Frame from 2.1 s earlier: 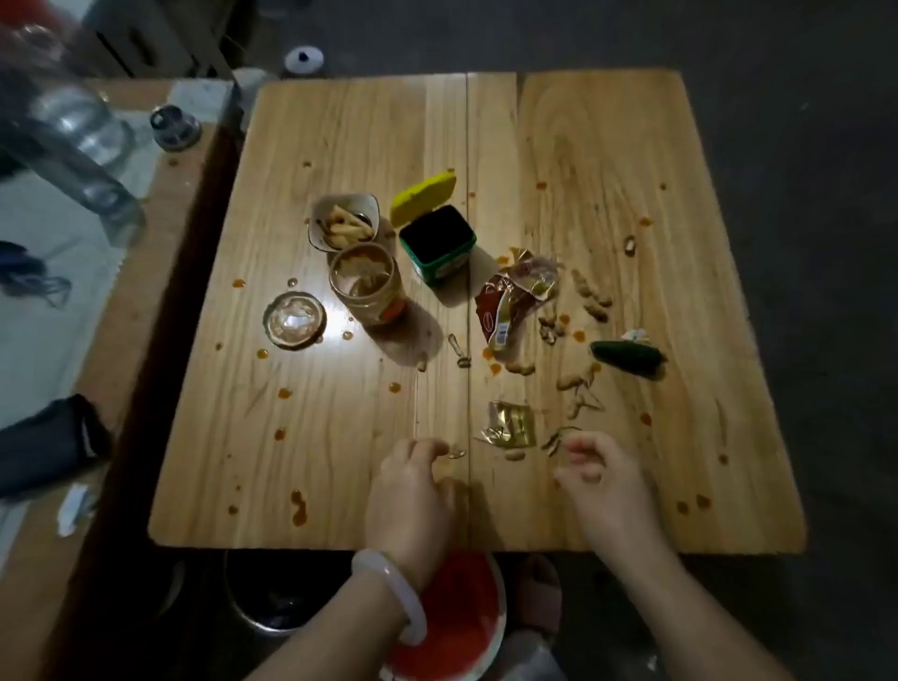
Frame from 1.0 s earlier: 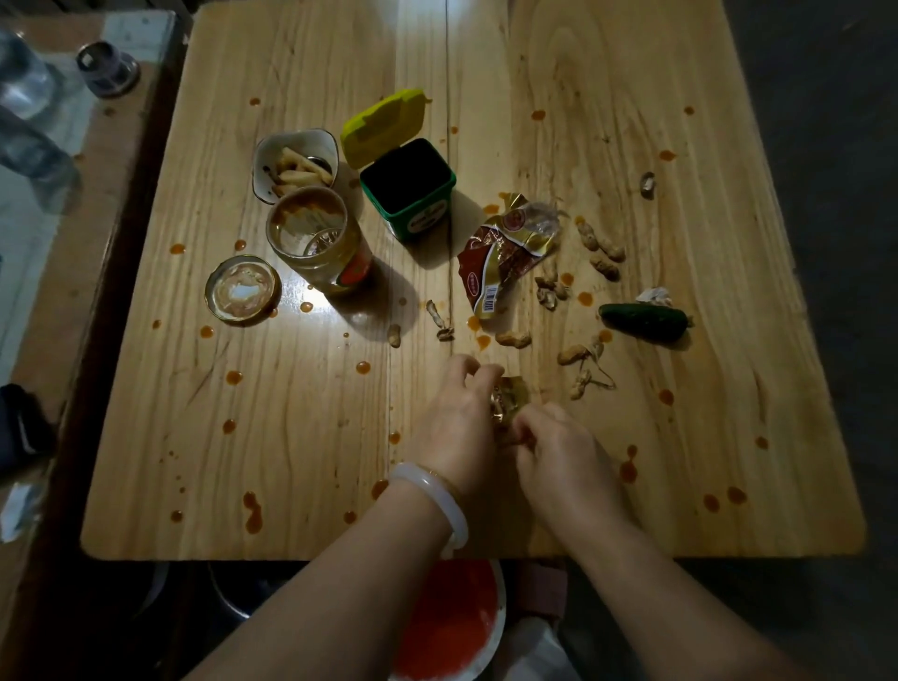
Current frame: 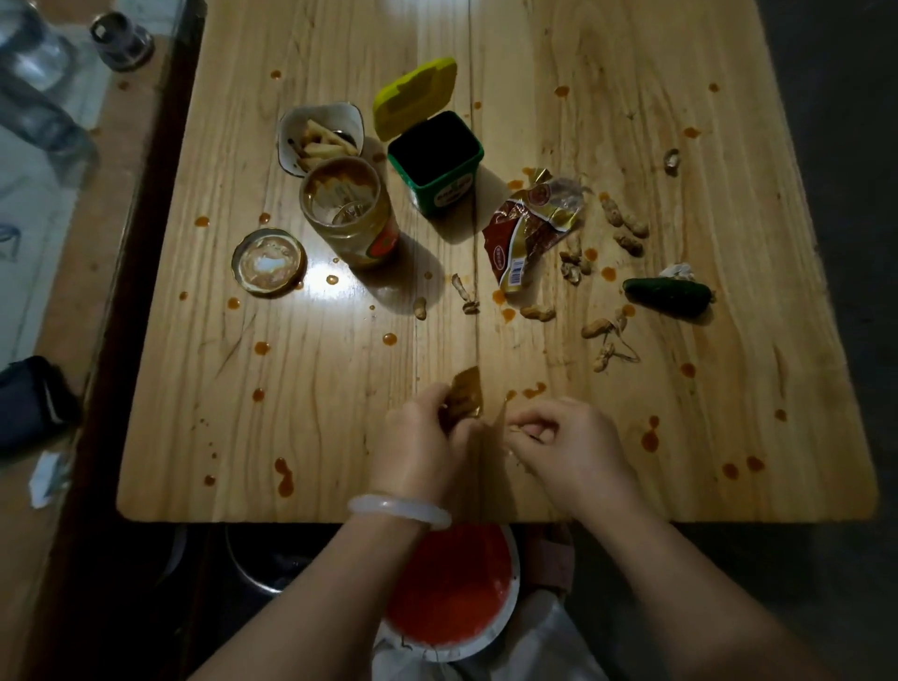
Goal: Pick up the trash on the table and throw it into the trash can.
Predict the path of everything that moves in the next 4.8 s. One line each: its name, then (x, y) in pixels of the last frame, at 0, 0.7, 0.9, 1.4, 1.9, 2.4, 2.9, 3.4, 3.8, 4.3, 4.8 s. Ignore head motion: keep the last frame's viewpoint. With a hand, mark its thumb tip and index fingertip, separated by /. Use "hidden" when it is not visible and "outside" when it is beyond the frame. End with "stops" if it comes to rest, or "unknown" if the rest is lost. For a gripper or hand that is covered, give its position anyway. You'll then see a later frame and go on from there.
small gold foil wrapper: (463, 395) (395, 586) hidden hidden hidden hidden hidden hidden hidden hidden hidden
peanut shell scraps: (522, 428) (434, 605) hidden hidden hidden hidden hidden hidden hidden hidden hidden
split peanut shell: (464, 295) (464, 295) (464, 295) (464, 295) (464, 295) (477, 311) (489, 328) (464, 365) (443, 391) (420, 528) hidden
bunch of stringy peanut shells: (608, 338) (608, 338) (608, 338) (608, 338) (608, 338) (594, 334) (567, 346) (526, 330) (522, 351) (471, 527) (445, 605)
long peanut shell: (537, 313) (537, 313) (537, 313) (537, 313) (537, 313) (537, 313) (537, 313) (525, 316) (525, 332) hidden hidden
left hand: (480, 414)/(473, 400) (418, 635)/(401, 631) (389, 642)/(395, 646) (437, 500)/(440, 493) (451, 334)/(409, 297) (483, 307)/(447, 273) (482, 322)/(482, 320) (462, 365)/(460, 362) (438, 394)/(437, 393) (423, 533)/(414, 537) (410, 597)/(406, 588)
right hand: (507, 428)/(501, 420) (434, 624)/(415, 606) (458, 625)/(433, 599) (459, 497)/(455, 495) (573, 364)/(591, 327) (588, 355)/(604, 292) (577, 346)/(573, 342) (537, 322)/(529, 318) (535, 345)/(532, 349) (485, 539)/(486, 535) (464, 632)/(456, 627)

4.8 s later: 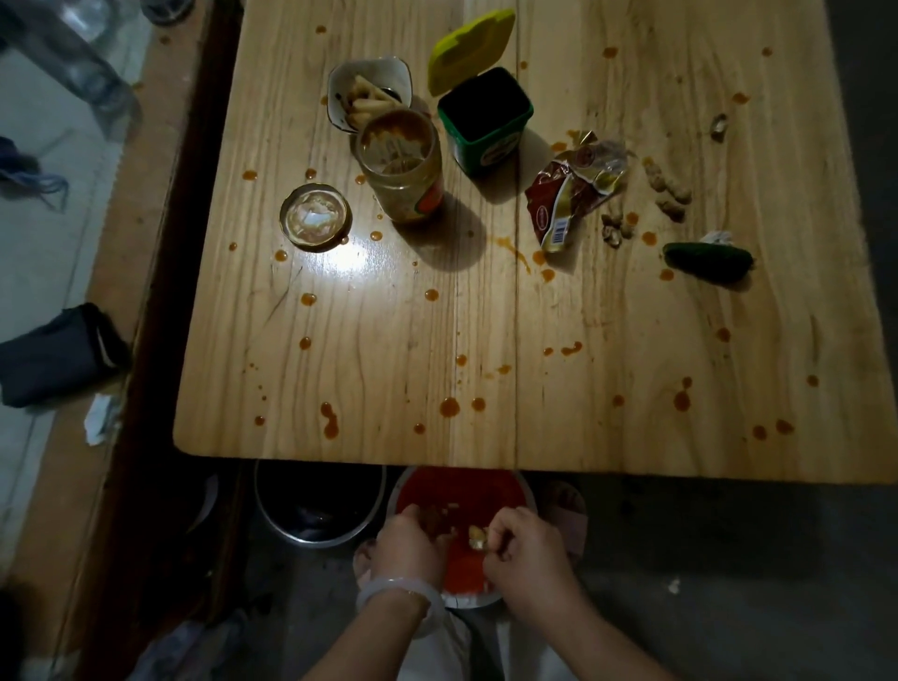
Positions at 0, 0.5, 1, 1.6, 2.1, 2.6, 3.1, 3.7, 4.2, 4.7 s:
cucumber piece: (709, 261) (709, 261) (709, 261) (709, 261) (687, 261) (683, 266) (700, 291) (721, 322) (691, 317) (559, 505)
bunch of broken peanut shells: (616, 229) (616, 229) (616, 229) (616, 229) (626, 237) (636, 245) (620, 267) (600, 294) (548, 380) (487, 482)
left hand: (444, 532)/(439, 524) (433, 538)/(437, 530) (508, 484)/(510, 482) (609, 277)/(624, 231) (632, 214)/(636, 194) (626, 241)/(631, 229) (607, 273)/(609, 256) (602, 290)/(606, 270) (593, 307)/(600, 298) (498, 495)/(503, 480)
right hand: (496, 563)/(490, 556) (489, 545)/(482, 543) (517, 481)/(515, 477) (677, 292)/(678, 259) (674, 261)/(694, 214) (668, 269)/(682, 234) (632, 241)/(624, 229) (738, 261)/(731, 259) (679, 273)/(676, 266) (547, 442)/(535, 441)

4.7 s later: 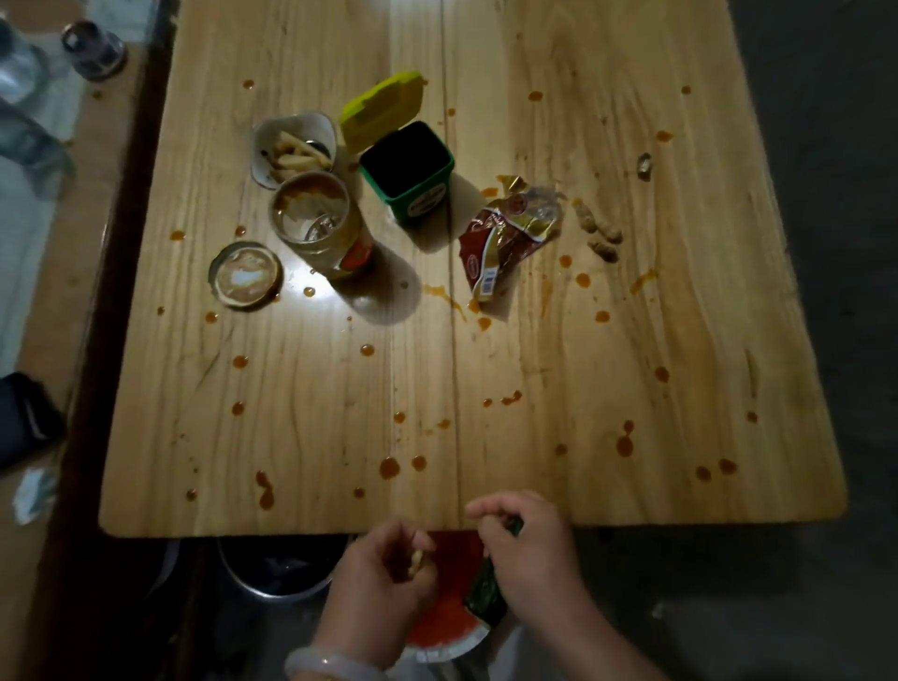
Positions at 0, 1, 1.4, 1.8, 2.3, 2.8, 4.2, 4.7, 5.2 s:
red and gold snack wrapper: (505, 237) (505, 237) (505, 237) (505, 237) (505, 237) (505, 237) (473, 238) (450, 239) (447, 363)
torn gold wrapper corner: (512, 184) (512, 184) (512, 184) (512, 184) (512, 184) (512, 184) (512, 184) (515, 188) (532, 366)
left hand: (429, 573)/(432, 558) (368, 630)/(377, 611) (405, 610)/(399, 594) (450, 449)/(456, 428) (541, 299)/(549, 259) (590, 223)/(599, 206) (490, 256)/(485, 234) (448, 262)/(456, 253) (439, 382)/(447, 374)
right hand: (480, 509)/(465, 511) (432, 601)/(415, 598) (428, 592)/(411, 586) (480, 432)/(480, 424) (590, 267)/(606, 238) (606, 236)/(600, 210) (549, 212)/(542, 214) (532, 202)/(525, 205) (511, 379)/(516, 363)

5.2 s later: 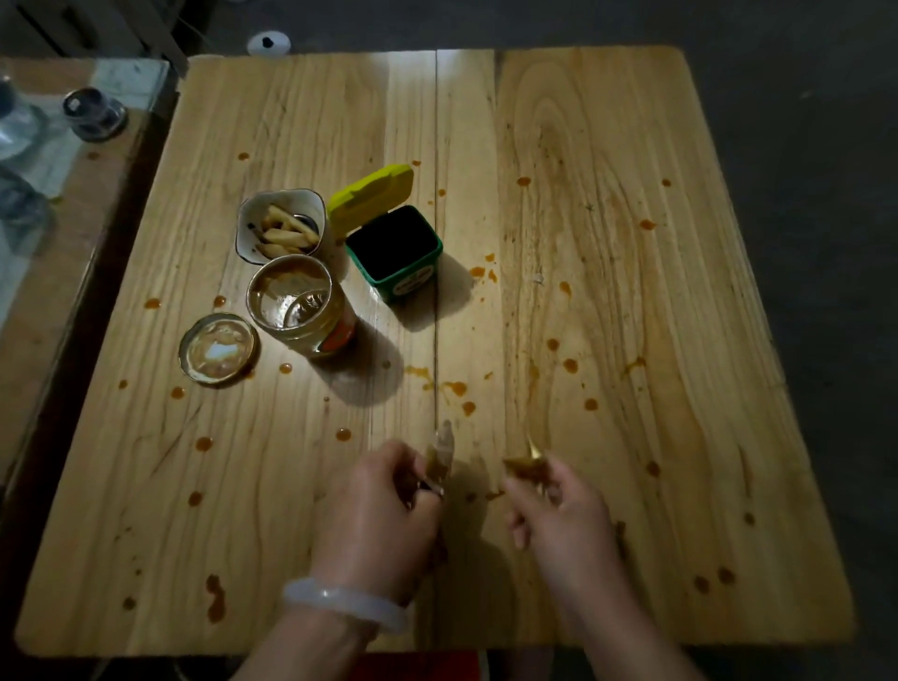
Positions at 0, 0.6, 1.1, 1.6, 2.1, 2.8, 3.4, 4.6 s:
red and gold snack wrapper: (436, 463) outside outside outside hidden hidden hidden hidden
torn gold wrapper corner: (528, 463) outside hidden hidden hidden hidden hidden hidden
left hand: (427, 485)/(436, 479) outside outside outside outside/(410, 664) (443, 479)/(450, 445) (451, 354)/(457, 323) (453, 353)/(463, 319)
right hand: (505, 477)/(510, 456) outside outside outside outside/(385, 680) (538, 332)/(543, 319) (542, 270)/(546, 275) (599, 242)/(586, 239)

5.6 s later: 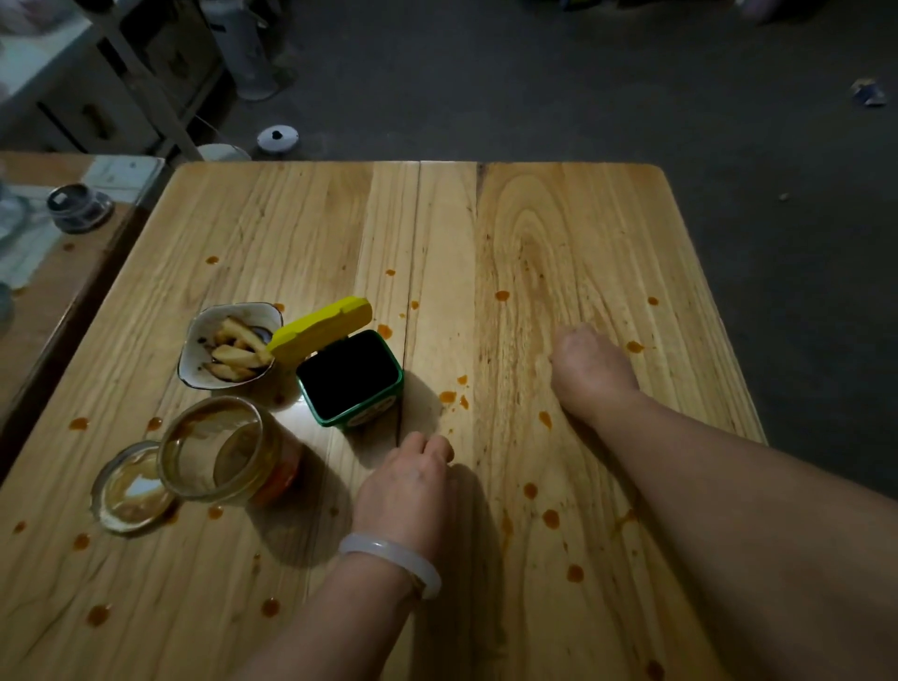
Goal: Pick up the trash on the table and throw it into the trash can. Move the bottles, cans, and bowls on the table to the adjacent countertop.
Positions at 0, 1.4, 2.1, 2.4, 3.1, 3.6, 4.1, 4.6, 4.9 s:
gold jar lid: (135, 487) (135, 487) (135, 487) (135, 487) (135, 487) (130, 489) (36, 495) (106, 429) (183, 436)
left hand: (454, 457)/(459, 435) outside outside outside (102, 630)/(88, 573) outside outside (186, 531)/(136, 439) (248, 505)/(201, 419)
right hand: (570, 345)/(560, 346) outside outside outside (130, 656)/(163, 569) (104, 537)/(140, 433) (1, 545)/(19, 415) (41, 487)/(125, 393) (128, 493)/(211, 413)

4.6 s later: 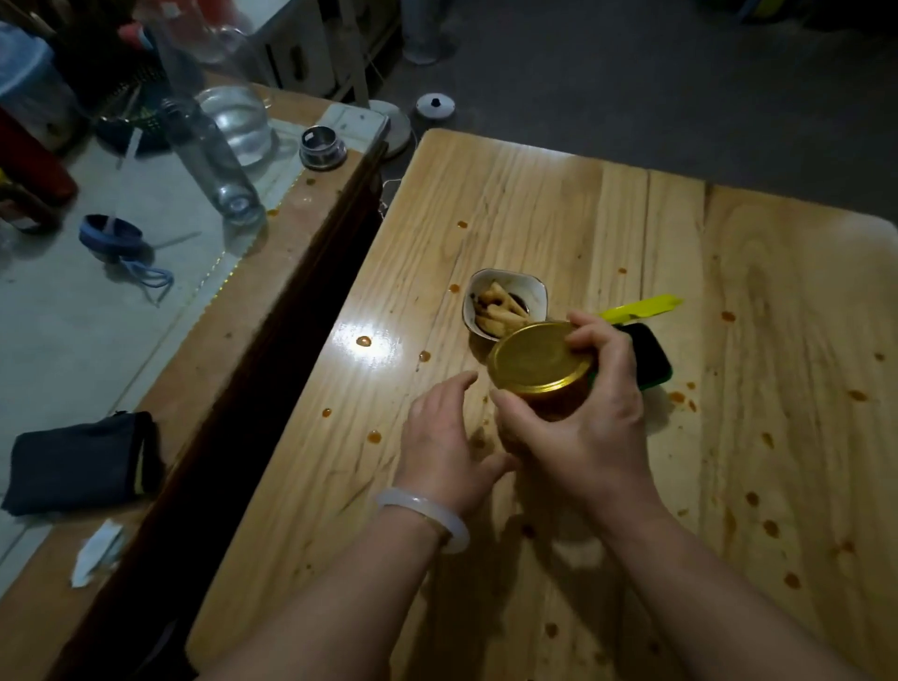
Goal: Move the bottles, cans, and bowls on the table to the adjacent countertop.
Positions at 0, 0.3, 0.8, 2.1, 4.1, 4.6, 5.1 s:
glass sauce jar: (550, 397) (543, 409) (541, 416) (538, 409) (535, 411) (351, 387) (120, 376)
gold jar lid: (540, 358) (569, 376) (556, 393) (534, 384) (529, 385) (354, 362) (121, 356)
left hand: (518, 448)/(478, 367) (549, 441)/(510, 362) (553, 409)/(527, 361) (549, 426)/(514, 370) (538, 408)/(513, 361) (386, 410)/(341, 335) (158, 401)/(114, 338)
right hand: (496, 389)/(565, 335) (540, 410)/(591, 364) (528, 431)/(534, 322) (501, 396)/(506, 360) (493, 380)/(507, 359) (298, 419)/(352, 286) (72, 409)/(130, 314)

